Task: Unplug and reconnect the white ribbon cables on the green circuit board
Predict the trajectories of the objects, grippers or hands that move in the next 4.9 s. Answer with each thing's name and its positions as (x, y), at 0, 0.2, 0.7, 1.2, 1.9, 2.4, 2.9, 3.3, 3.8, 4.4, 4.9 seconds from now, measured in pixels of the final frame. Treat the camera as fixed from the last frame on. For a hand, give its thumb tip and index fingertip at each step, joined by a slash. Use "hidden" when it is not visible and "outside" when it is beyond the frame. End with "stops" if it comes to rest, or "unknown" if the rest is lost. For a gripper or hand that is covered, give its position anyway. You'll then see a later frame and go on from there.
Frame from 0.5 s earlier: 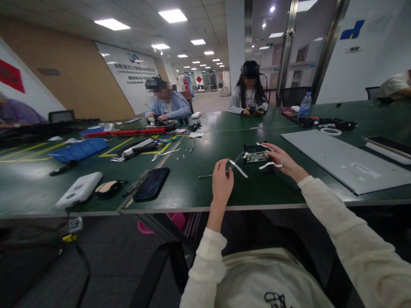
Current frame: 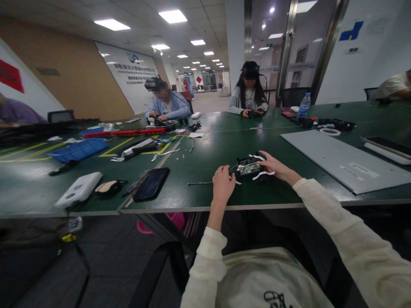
white tape strip: (236, 181) (237, 182) hidden hidden (235, 179) (232, 176) (232, 175) (232, 172) (231, 161) (218, 185) (220, 184)
left hand: (232, 173)/(231, 166) (235, 175)/(232, 168) (237, 178)/(237, 174) (237, 178)/(237, 174) (231, 175)/(233, 167) (228, 176)/(226, 175) (226, 175)/(226, 176) (226, 173)/(227, 174) (226, 175)/(227, 176) (230, 178)/(231, 172) (230, 175)/(233, 170)
right hand: (258, 163)/(260, 151) (258, 163)/(259, 152) (264, 162)/(265, 153) (265, 157)/(266, 162) (265, 160)/(266, 163) (261, 158)/(259, 158) (233, 173)/(231, 172) (234, 172)/(232, 166) (232, 162)/(232, 159) (223, 184)/(222, 174) (260, 162)/(259, 159)

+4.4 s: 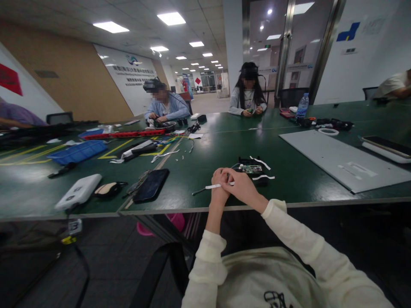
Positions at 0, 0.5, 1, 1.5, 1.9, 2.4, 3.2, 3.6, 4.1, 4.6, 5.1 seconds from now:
green circuit board in black housing: (250, 169) (250, 169) (254, 164) (255, 167) (253, 157) (243, 138) (252, 141) (256, 153) (257, 161) (255, 162) (260, 161)
large grey panel: (343, 159) (343, 159) (341, 158) (338, 159) (318, 158) (285, 163) (257, 171) (250, 172) stops
white tape strip: (217, 186) (219, 184) (236, 164) (233, 166) (228, 159) (208, 144) (219, 145) (227, 158) (233, 165) (233, 165) (243, 159)
white ribbon cable: (260, 162) (255, 159) (260, 161) (261, 161) (261, 152) (250, 130) (256, 134) (260, 151) (259, 157) stops
white ribbon cable: (263, 176) (263, 176) (264, 175) (265, 175) (265, 166) (256, 148) (260, 154) (263, 165) (262, 172) stops
left hand: (229, 179)/(230, 173) (229, 175)/(232, 170) (255, 175)/(250, 152) (252, 177)/(250, 155) (251, 168)/(246, 146) (238, 152)/(233, 123) (245, 155)/(241, 127) (251, 167)/(246, 144) (253, 172)/(247, 151) (252, 174)/(245, 153) (256, 159)/(256, 150)
right hand: (222, 184)/(221, 175) (259, 163)/(258, 159) (305, 153)/(313, 153) (303, 156)/(311, 156) (289, 162)/(295, 159) (267, 174)/(267, 164) (262, 191)/(251, 178) (276, 161)/(270, 164) (275, 164)/(269, 159) (274, 165)/(269, 160) (263, 156)/(261, 158)

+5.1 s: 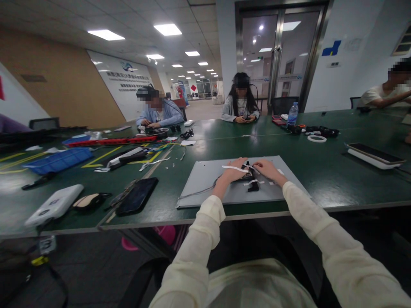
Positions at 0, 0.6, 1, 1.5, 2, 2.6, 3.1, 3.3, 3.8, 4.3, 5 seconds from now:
white ribbon cable: (251, 168) (251, 167) (252, 166) (252, 167) (253, 157) (251, 162) (252, 167) (252, 166) (252, 157) (250, 160) (250, 162)
right hand: (255, 165)/(253, 166) (255, 168)/(253, 166) (256, 164)/(255, 163) (256, 168)/(256, 169) (254, 158)/(252, 157) (254, 164)/(251, 164) (259, 168)/(257, 168) (257, 165)/(257, 165) (255, 155)/(254, 155) (251, 157)/(251, 157) (252, 160)/(253, 160)

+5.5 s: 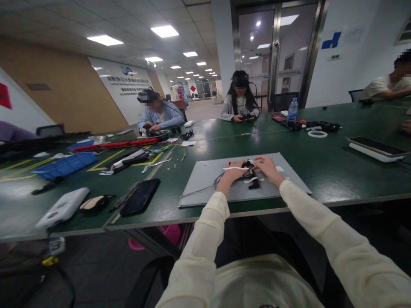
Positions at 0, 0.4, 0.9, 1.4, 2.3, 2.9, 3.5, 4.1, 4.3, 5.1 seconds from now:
green circuit board in black housing: (249, 171) (247, 170) (248, 171) (249, 172) (247, 171) (246, 171) (240, 171) stops
white tape strip: (235, 169) (235, 168) (235, 168) (236, 168) (235, 176) (236, 177) (237, 180) stops
white ribbon cable: (253, 179) (253, 179) (253, 179) (253, 179) (254, 177) (254, 177) (257, 171) (259, 172) stops
left hand: (247, 168)/(246, 161) (246, 168)/(247, 163) (246, 169)/(247, 164) (247, 168)/(247, 164) (245, 168)/(247, 163) (246, 169)/(247, 165) (252, 174)/(250, 177) (253, 179)/(254, 173) (250, 176)/(253, 172) (250, 181)/(253, 173)
right hand: (254, 163)/(254, 161) (258, 167)/(256, 164) (255, 169)/(258, 166) (260, 170)/(261, 168) (256, 172)/(258, 177) (256, 175)/(258, 177) (256, 173)/(254, 173) (258, 173)/(255, 171) (258, 173)/(255, 171) (259, 177)/(256, 173)

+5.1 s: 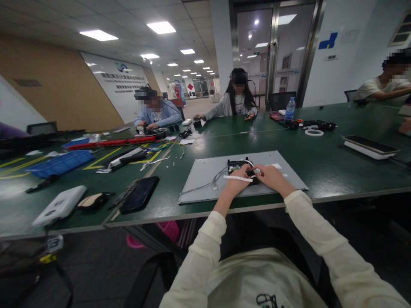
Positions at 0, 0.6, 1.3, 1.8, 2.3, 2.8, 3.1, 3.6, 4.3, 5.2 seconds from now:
white tape strip: (238, 178) (237, 178) (234, 180) (235, 181) (242, 165) (219, 160) (216, 175) stops
white ribbon cable: (259, 171) (259, 171) (256, 176) hidden hidden hidden (252, 179) stops
left hand: (249, 178)/(251, 170) (247, 177)/(251, 170) (240, 175)/(242, 168) (244, 176)/(244, 172) (241, 175)/(242, 171) (208, 174)/(212, 170) (209, 179)/(213, 172) (209, 180)/(213, 171) (211, 180)/(216, 172) (217, 181)/(219, 177)
right hand: (257, 174)/(254, 170) (263, 173)/(260, 168) (254, 178)/(246, 173) (248, 183)/(244, 175) (256, 173)/(255, 171) (228, 166)/(226, 165) (222, 178)/(220, 176) (224, 175)/(222, 174) (221, 179)/(219, 178) (226, 182)/(220, 181)

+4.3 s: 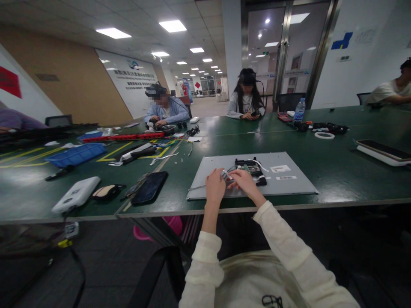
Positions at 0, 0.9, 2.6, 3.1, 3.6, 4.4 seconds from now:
left hand: (219, 177)/(224, 170) (225, 178)/(227, 174) (230, 181)/(230, 174) (230, 181)/(230, 175) (229, 182)/(229, 174) (220, 177)/(220, 168)

